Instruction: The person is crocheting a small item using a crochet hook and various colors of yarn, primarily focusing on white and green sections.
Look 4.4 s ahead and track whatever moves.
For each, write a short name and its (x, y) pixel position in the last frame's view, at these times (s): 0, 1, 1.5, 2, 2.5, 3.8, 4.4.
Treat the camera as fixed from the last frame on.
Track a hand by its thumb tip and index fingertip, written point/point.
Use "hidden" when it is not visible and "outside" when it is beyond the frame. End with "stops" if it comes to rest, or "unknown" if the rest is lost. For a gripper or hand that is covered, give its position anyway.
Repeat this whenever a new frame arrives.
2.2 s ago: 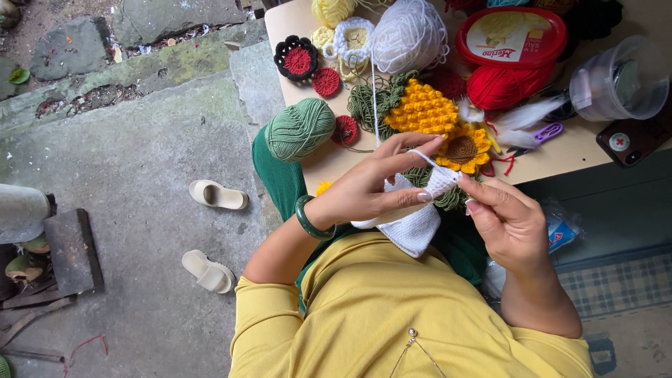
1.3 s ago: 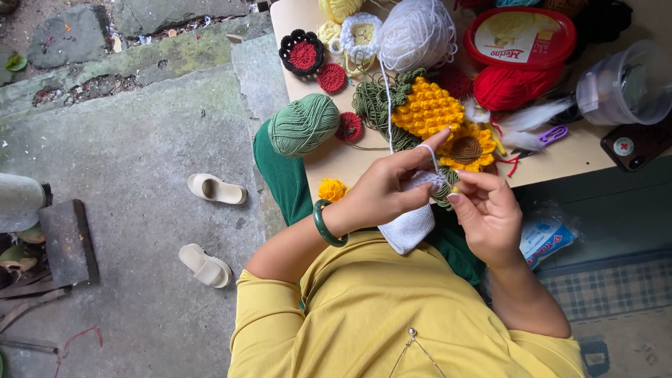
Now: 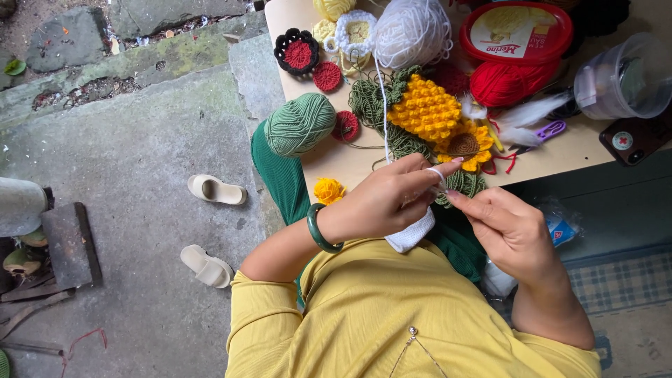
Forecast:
white crocheted pouch with strap: (412, 228) (402, 212) (407, 221) (406, 220) (403, 220) (407, 223) (414, 225)
yellow-handled crochet hook: hidden hidden (447, 189) (462, 188) (455, 185) stops
left hand: (435, 196)/(459, 162) (440, 189)/(458, 160) (432, 182)/(435, 175) (435, 184)/(446, 175) (440, 177)/(451, 160) (439, 184)/(452, 162) (432, 180)/(452, 158)
right hand: (469, 211)/(452, 195) (460, 197)/(452, 184) (458, 189)/(443, 175) (465, 189)/(458, 163) (455, 189)/(447, 169) (462, 196)/(451, 174) (465, 197)/(446, 186)

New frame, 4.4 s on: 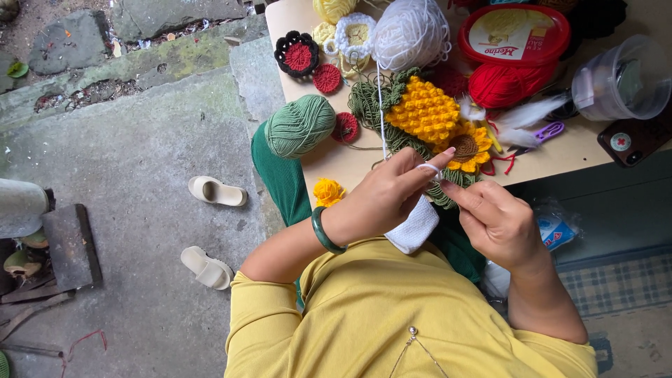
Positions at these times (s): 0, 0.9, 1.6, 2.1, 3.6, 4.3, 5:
left hand: (431, 180)/(450, 158) (451, 184)/(463, 168) (432, 178)/(443, 168) (440, 180)/(452, 136) (435, 190)/(450, 156) (430, 186)/(446, 167) (450, 190)/(465, 162)
right hand: (464, 198)/(444, 186) (455, 190)/(453, 179) (460, 198)/(454, 174) (462, 189)/(452, 167) (464, 199)/(453, 179) (462, 198)/(446, 191) (452, 194)/(449, 185)

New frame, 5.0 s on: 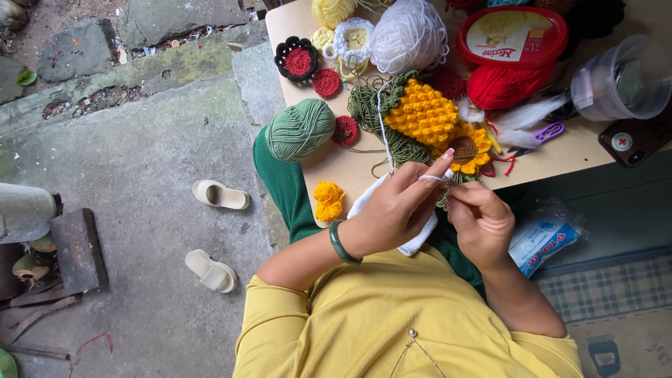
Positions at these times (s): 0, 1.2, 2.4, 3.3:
white crocheted pouch with strap: (404, 218) (415, 229) (400, 205) (375, 164)
yellow-handled crochet hook: hidden (449, 187) (455, 153) (461, 39)
left hand: (449, 191)/(462, 163) (436, 180)/(447, 159) (444, 160)/(450, 130) (349, 131)/(349, 110)
right hand: (451, 195)/(448, 186) (454, 191)/(447, 174) (454, 155)/(450, 126) (460, 45)/(469, 24)

